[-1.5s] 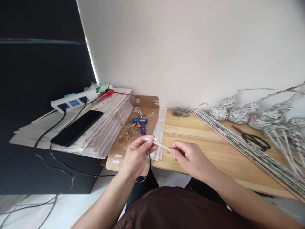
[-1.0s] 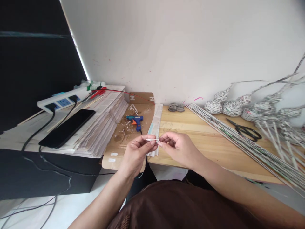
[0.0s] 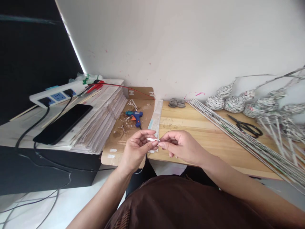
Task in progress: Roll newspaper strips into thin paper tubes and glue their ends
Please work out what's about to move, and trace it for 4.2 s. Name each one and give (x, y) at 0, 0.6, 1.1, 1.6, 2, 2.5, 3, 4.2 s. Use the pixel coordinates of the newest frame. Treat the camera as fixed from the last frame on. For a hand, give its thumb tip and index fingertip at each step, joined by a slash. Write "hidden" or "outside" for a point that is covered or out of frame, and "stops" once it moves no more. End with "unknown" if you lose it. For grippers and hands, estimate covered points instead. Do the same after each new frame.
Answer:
thin rolled newspaper tube: (156, 140) (158, 140) (157, 142) (158, 141) (157, 140) (156, 138) (158, 138) (166, 145)
left hand: (157, 142)/(154, 133) (157, 144)/(155, 139) (155, 141)/(152, 140) (154, 141)/(153, 137) (154, 139)/(153, 137) (154, 138)/(152, 135) (156, 138)/(154, 131) (160, 139)/(160, 139)
right hand: (160, 145)/(160, 147) (160, 144)/(163, 147) (159, 145)/(157, 144) (161, 143)/(157, 142) (163, 144)/(157, 140) (167, 146)/(157, 139) (169, 146)/(160, 140) (172, 149)/(171, 153)

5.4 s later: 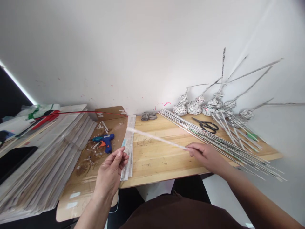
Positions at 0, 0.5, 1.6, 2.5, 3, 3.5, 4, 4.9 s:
thin rolled newspaper tube: (164, 141) (190, 128) hidden hidden hidden hidden hidden hidden
long newspaper strip with green print: (128, 142) (128, 142) (122, 148) (133, 144) (145, 134) stops
left hand: (123, 153)/(123, 149) (119, 172)/(121, 164) (116, 167)/(114, 165) (127, 141)/(133, 145) (142, 122)/(141, 121) (143, 125)/(143, 121) (143, 125)/(141, 118) (144, 125)/(143, 126)
right hand: (190, 148)/(187, 152) (191, 127)/(192, 129) (138, 149)/(141, 152) (131, 143)/(138, 145) (151, 119)/(148, 125) (145, 116)/(146, 115) (149, 110)/(149, 116) (153, 121)/(156, 125)

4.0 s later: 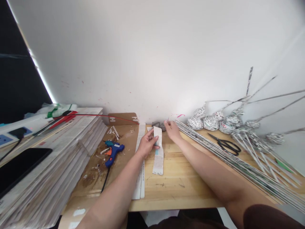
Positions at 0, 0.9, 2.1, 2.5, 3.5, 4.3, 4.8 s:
long newspaper strip with green print: (159, 149) (163, 150) (173, 185) (176, 181) (176, 172) (183, 186) (182, 191)
crumpled gray cloth: (158, 125) (158, 125) (158, 125) (158, 125) (162, 121) (166, 128) (166, 128)
left hand: (159, 137)/(156, 128) (161, 137)/(159, 138) unknown
right hand: (164, 121)/(163, 126) (171, 134)/(172, 138) (172, 139)/(171, 138) (177, 144)/(176, 141) (174, 151)/(173, 148) (173, 157)/(167, 154) (170, 165)/(159, 166)

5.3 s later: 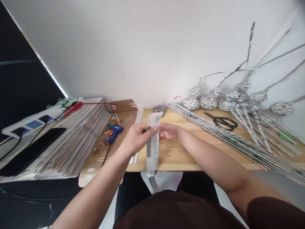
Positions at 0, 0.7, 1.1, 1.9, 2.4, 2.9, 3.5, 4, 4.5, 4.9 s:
long newspaper strip with green print: (152, 153) (159, 149) (158, 147) (156, 147) stops
left hand: (160, 129)/(157, 132) (158, 126)/(160, 121) (159, 119)/(162, 121) (156, 117)/(159, 120) (157, 117)/(161, 121) (158, 118)/(160, 123) (157, 118)/(160, 124) (159, 120)/(161, 124) stops
right hand: (155, 130)/(151, 133) (156, 116)/(157, 120) (162, 111)/(161, 117) (154, 107)/(156, 112) (159, 118)/(158, 121) (158, 118)/(157, 122) (158, 117)/(158, 121) stops

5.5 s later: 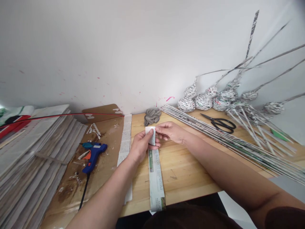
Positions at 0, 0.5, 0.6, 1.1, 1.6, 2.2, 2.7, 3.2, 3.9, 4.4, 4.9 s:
left hand: (154, 129)/(157, 134) (157, 131)/(157, 135) (157, 132)/(157, 134) (159, 135)/(159, 136) (159, 136)/(160, 137) (159, 134)/(160, 137) (158, 134)/(160, 137) (159, 134)/(160, 138) (159, 134)/(160, 137) (160, 134)/(162, 137) (160, 135)/(164, 139)

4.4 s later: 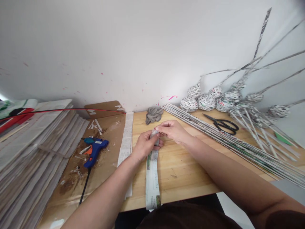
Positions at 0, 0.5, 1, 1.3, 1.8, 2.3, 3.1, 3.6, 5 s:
left hand: (162, 133)/(163, 135) (162, 133)/(165, 137) (162, 133)/(161, 131) (160, 132)/(160, 132) (156, 129)/(158, 131) (155, 129)/(159, 131) (156, 129)/(159, 132) (157, 131)/(160, 133) (155, 128)/(156, 129)
right hand: (156, 128)/(155, 130) (154, 128)/(159, 132) (155, 126)/(160, 129) (154, 126)/(160, 130) (156, 128)/(154, 128) (156, 128)/(155, 129) (157, 127)/(157, 129) (155, 128)/(157, 129) (159, 121)/(158, 126)

